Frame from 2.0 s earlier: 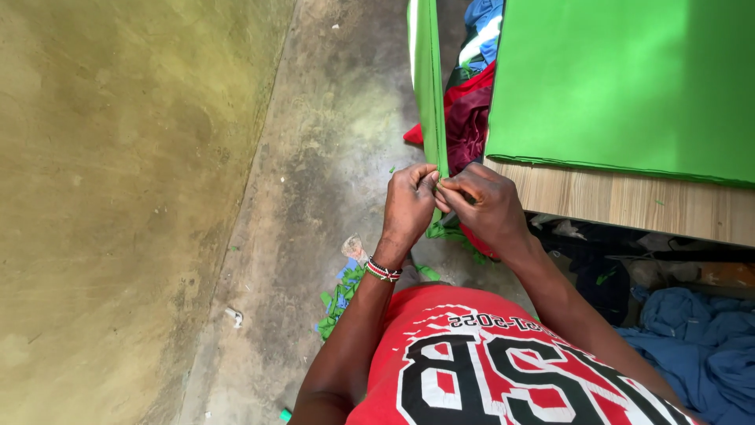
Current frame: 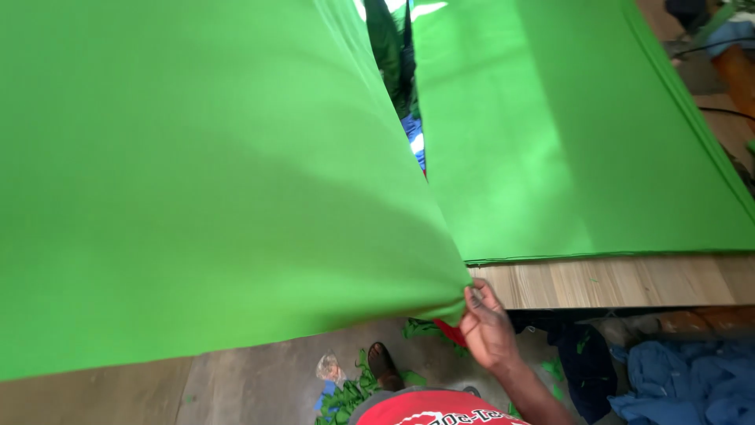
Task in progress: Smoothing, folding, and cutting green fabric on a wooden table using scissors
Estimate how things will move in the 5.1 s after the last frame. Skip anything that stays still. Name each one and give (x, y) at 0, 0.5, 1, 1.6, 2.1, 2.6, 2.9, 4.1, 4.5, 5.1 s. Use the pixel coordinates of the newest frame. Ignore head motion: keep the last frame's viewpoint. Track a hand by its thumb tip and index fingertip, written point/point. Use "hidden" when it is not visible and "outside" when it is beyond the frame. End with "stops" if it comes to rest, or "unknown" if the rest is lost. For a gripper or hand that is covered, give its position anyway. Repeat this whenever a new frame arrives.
green fabric sheet: (212, 177) (379, 150) (510, 94) (568, 86) (568, 104) (571, 125) (570, 141) (586, 170) (607, 147) (607, 147)
right hand: (466, 292)/(470, 283) (601, 242)/(601, 239) (685, 186)/(690, 188) (732, 187)/(740, 187) (746, 205)/outside (754, 223)/outside outside outside outside (677, 164)/(716, 152)

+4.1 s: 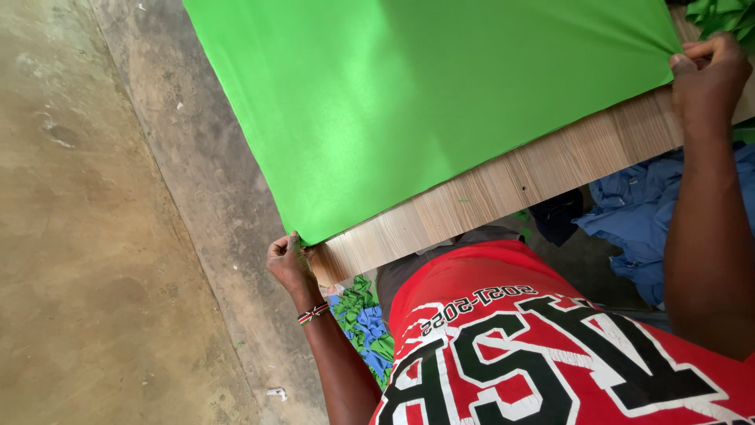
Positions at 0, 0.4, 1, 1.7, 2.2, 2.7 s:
green fabric sheet: (413, 83) (409, 57) stops
left hand: (292, 233)/(294, 239) (288, 199)/(255, 199) (328, 165)/(299, 151) (330, 164)/(299, 150) (302, 198)/(271, 188) (299, 217)/(297, 208)
right hand: (676, 56)/(688, 52) (674, 60)/(694, 17) (537, 11)/outside (579, 30)/outside (580, 32)/(611, 2) unknown

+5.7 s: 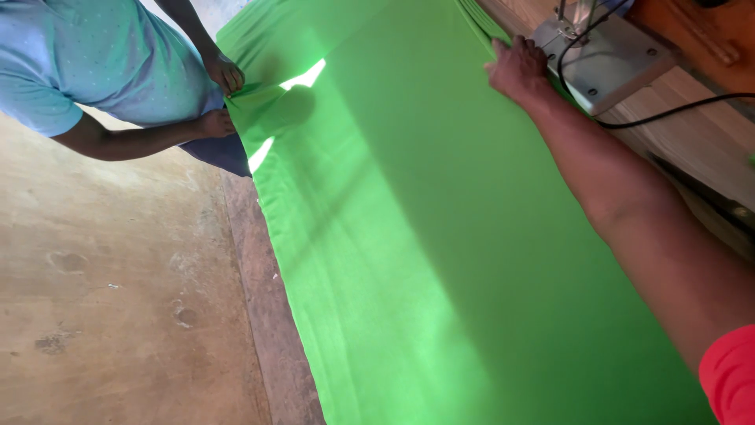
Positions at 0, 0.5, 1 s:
right hand: (486, 66)/(498, 41) (536, 101)/(530, 53) (745, 350)/outside

